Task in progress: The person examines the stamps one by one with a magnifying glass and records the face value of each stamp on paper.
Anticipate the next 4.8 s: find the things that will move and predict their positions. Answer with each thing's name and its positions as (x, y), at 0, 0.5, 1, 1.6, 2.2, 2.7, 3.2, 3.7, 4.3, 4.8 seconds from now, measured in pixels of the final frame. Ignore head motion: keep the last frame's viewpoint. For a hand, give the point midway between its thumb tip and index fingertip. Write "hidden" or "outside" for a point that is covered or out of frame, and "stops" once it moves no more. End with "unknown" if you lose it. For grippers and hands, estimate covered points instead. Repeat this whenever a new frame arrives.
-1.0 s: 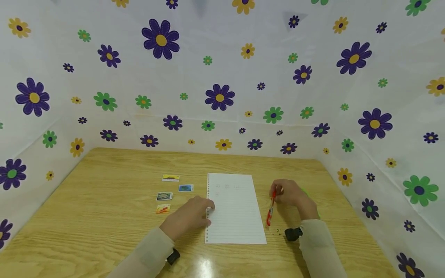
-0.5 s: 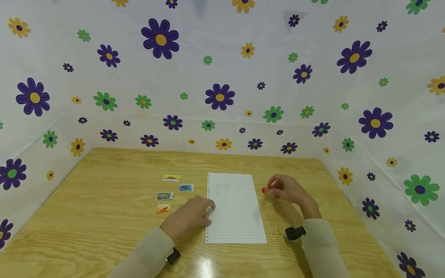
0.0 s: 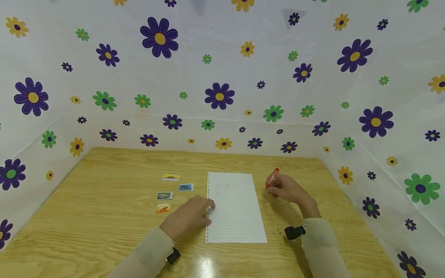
red pen: (272, 178) (270, 169) (261, 172) (253, 172) (247, 175) (243, 177) stops
right hand: (267, 186) (261, 182) (252, 183) (242, 184) (232, 184) stops

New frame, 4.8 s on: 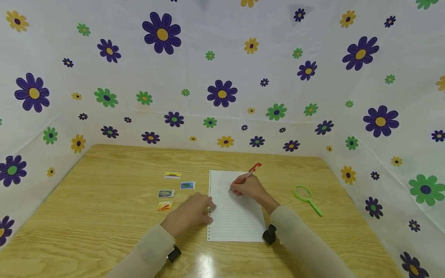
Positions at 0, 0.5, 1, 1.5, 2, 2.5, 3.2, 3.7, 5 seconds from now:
red pen: (245, 176) (247, 176) (246, 176) (248, 176) (249, 176) (253, 179) (274, 199) (278, 201) (277, 204)
right hand: (232, 185) (233, 184) (234, 186) (235, 185) (234, 184) (240, 183) (270, 183) (274, 184) (275, 186)

